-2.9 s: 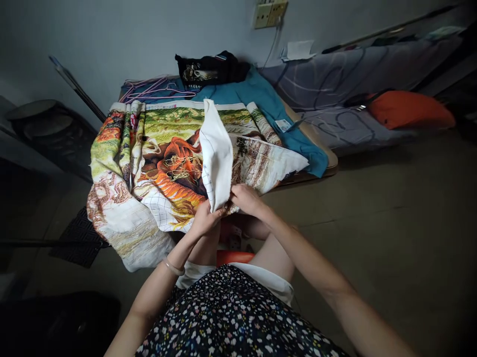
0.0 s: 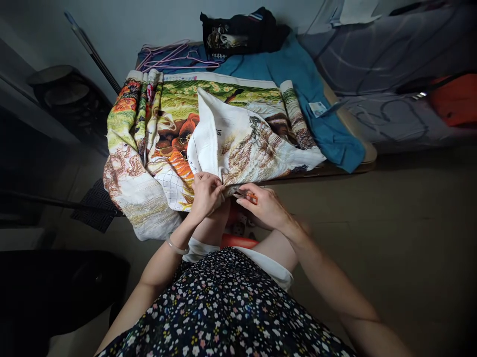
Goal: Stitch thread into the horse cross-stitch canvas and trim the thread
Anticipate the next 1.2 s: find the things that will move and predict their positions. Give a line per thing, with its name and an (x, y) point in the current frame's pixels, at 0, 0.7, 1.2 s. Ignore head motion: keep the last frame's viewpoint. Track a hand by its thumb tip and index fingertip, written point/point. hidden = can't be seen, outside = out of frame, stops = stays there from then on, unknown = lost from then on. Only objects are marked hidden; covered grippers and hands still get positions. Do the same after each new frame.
orange thread snips: (247, 196) (234, 192) (266, 145)
right hand: (239, 199)/(238, 190) (229, 193)/(230, 192) (229, 162)/(238, 169)

